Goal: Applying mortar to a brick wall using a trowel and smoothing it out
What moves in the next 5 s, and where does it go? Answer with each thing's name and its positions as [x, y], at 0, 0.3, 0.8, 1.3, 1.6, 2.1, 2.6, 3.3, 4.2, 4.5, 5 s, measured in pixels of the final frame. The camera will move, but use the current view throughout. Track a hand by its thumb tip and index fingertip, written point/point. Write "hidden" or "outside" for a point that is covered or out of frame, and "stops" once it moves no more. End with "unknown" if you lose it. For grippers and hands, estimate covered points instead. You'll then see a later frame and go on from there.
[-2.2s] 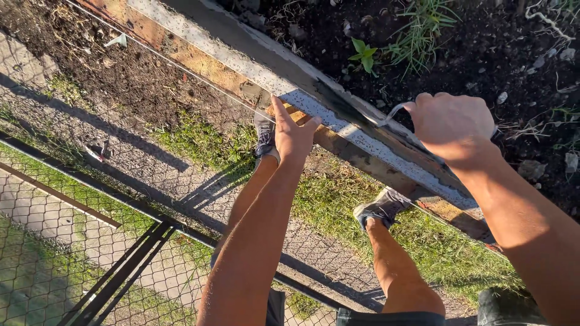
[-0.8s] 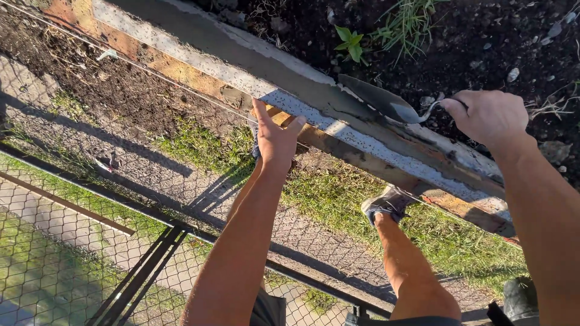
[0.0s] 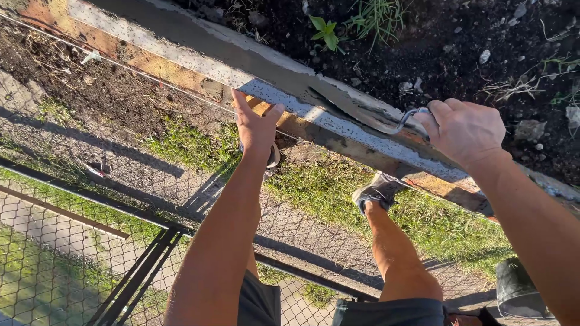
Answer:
metal trowel with wooden handle: [376, 119] [378, 126] [354, 83] [324, 88] [335, 101] [385, 18] outside outside outside [527, 127] [501, 152]
left hand: [280, 105]/[232, 90] [280, 105]/[232, 90] [281, 104]/[233, 89] [285, 105]/[236, 90] [283, 104]/[235, 90] [283, 106]/[238, 93] [293, 110]/[249, 99] [291, 114]/[249, 102] [348, 133]/[298, 118] [350, 133]/[298, 119] [348, 139]/[298, 124]
right hand: [419, 114]/[435, 113] [430, 120]/[443, 115] [403, 72]/[418, 84] [359, 76]/[382, 81] [402, 94]/[390, 88] [452, 36]/[468, 61] outside outside outside [515, 195]/[531, 179] [568, 153]/outside

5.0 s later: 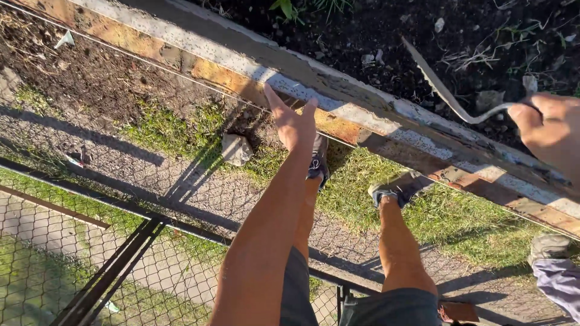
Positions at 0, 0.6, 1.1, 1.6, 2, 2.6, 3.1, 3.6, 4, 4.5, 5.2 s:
metal trowel with wooden handle: [458, 109] [390, 97] [369, 90] [336, 83] [394, 85] [410, 109] [417, 129] [422, 109] [387, 96] [360, 91] [290, 69]
left hand: [312, 99]/[263, 84] [319, 93]/[267, 82] [325, 95]/[276, 85] [328, 97]/[279, 84] [321, 96]/[272, 88] [314, 96]/[262, 84] [312, 98]/[261, 85] [314, 97]/[263, 86] [317, 96]/[267, 87] [320, 96]/[272, 88] [324, 94]/[280, 87]
right hand: [516, 104]/[541, 128] [436, 78]/[455, 107] [400, 71]/[423, 88] [384, 76]/[388, 89] [449, 60]/[461, 74] [441, 97]/[458, 108] [460, 129]/[485, 134] [456, 98]/[477, 118] [418, 82]/[443, 107] [389, 77]/[413, 100] [321, 51]/[349, 63]

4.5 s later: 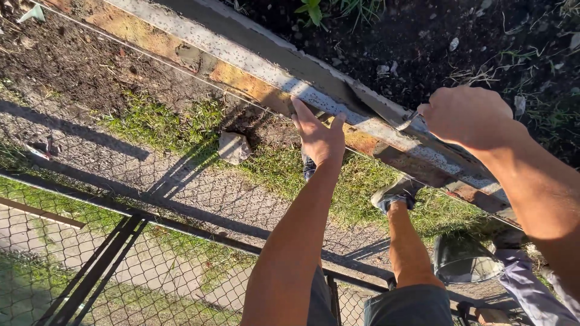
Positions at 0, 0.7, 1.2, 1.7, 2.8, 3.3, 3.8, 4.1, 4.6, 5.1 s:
metal trowel with wooden handle: [391, 114] [332, 93] outside outside outside [558, 101] [496, 126] [475, 135] [506, 111] [444, 136]
left hand: [342, 111]/[292, 100] [345, 109]/[298, 98] [345, 114]/[301, 102] [337, 109]/[306, 100] [346, 109]/[300, 96] [392, 153]/[344, 133] [404, 146]/[363, 132] [403, 143]/[363, 130] [408, 149]/[364, 134] [412, 150]/[368, 136]
right hand: [423, 104]/[447, 130] [367, 78]/[402, 96] outside outside outside outside/[568, 141] unknown

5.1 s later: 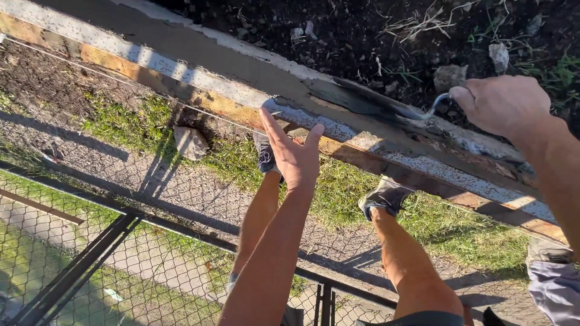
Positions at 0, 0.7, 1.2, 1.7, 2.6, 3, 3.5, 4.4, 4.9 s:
metal trowel with wooden handle: [401, 109] [386, 128] [394, 100] [361, 107] [401, 120] [325, 95] [367, 143] [565, 121] outside
left hand: [321, 123]/[261, 109] [320, 122]/[262, 107] [322, 124]/[263, 110] [323, 125]/[264, 110] [320, 124]/[263, 109] [325, 122]/[267, 108] [314, 132]/[264, 109] [316, 162]/[273, 137] [153, 151]/[157, 142]
right hand: [456, 95]/[468, 92] [453, 121]/[470, 125] [452, 86]/[484, 117] [412, 88]/[445, 102] [465, 106]/[491, 133] [371, 78]/[399, 98] [444, 126]/[457, 127] [528, 202]/[516, 217] outside

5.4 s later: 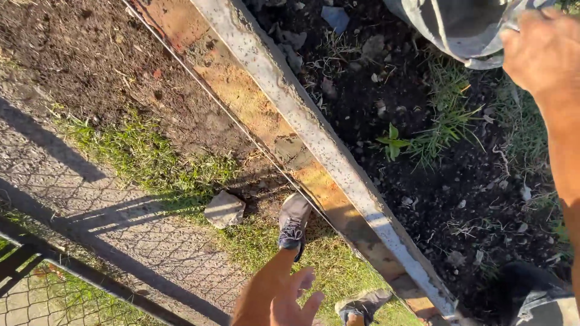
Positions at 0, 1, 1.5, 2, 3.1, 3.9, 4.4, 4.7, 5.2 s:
metal trowel with wooden handle: [512, 16] outside outside outside [476, 300] [469, 323] outside [473, 307] [480, 325]
left hand: [320, 295]/[312, 269] [339, 324]/[323, 293] [446, 325]/[427, 303] [435, 304]/[418, 292] outside/[423, 315] outside/[424, 311] outside/[423, 310] outside/[423, 311] outside/[424, 308]
right hand: [501, 32]/[526, 28] outside outside outside outside outside outside outside outside

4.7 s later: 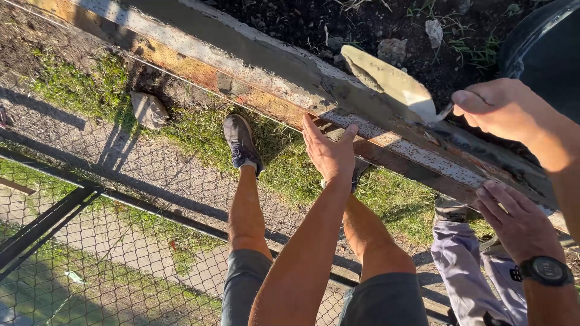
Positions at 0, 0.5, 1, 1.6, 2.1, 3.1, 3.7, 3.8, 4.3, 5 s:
metal trowel with wooden handle: [408, 95] [372, 97] [353, 104] [427, 122] [390, 110] [262, 60] [377, 81] [392, 110] [421, 156] [144, 38]
left hand: [357, 124]/[304, 115] [356, 122]/[306, 112] [357, 121]/[310, 111] [357, 118]/[312, 108] [361, 121]/[320, 115] [364, 121]/[326, 114] [328, 129]/[304, 108] [315, 137]/[299, 107] [193, 162]/[202, 151] [158, 194]/[165, 172]
right hand: [478, 170]/[474, 170] [409, 85]/[431, 105] [402, 101]/[419, 122] [462, 114]/[485, 125] [427, 106]/[454, 130] [292, 40]/[331, 62] [419, 88]/[426, 119] [435, 123]/[444, 158] [399, 199]/[383, 220] [138, 92]/[165, 109]

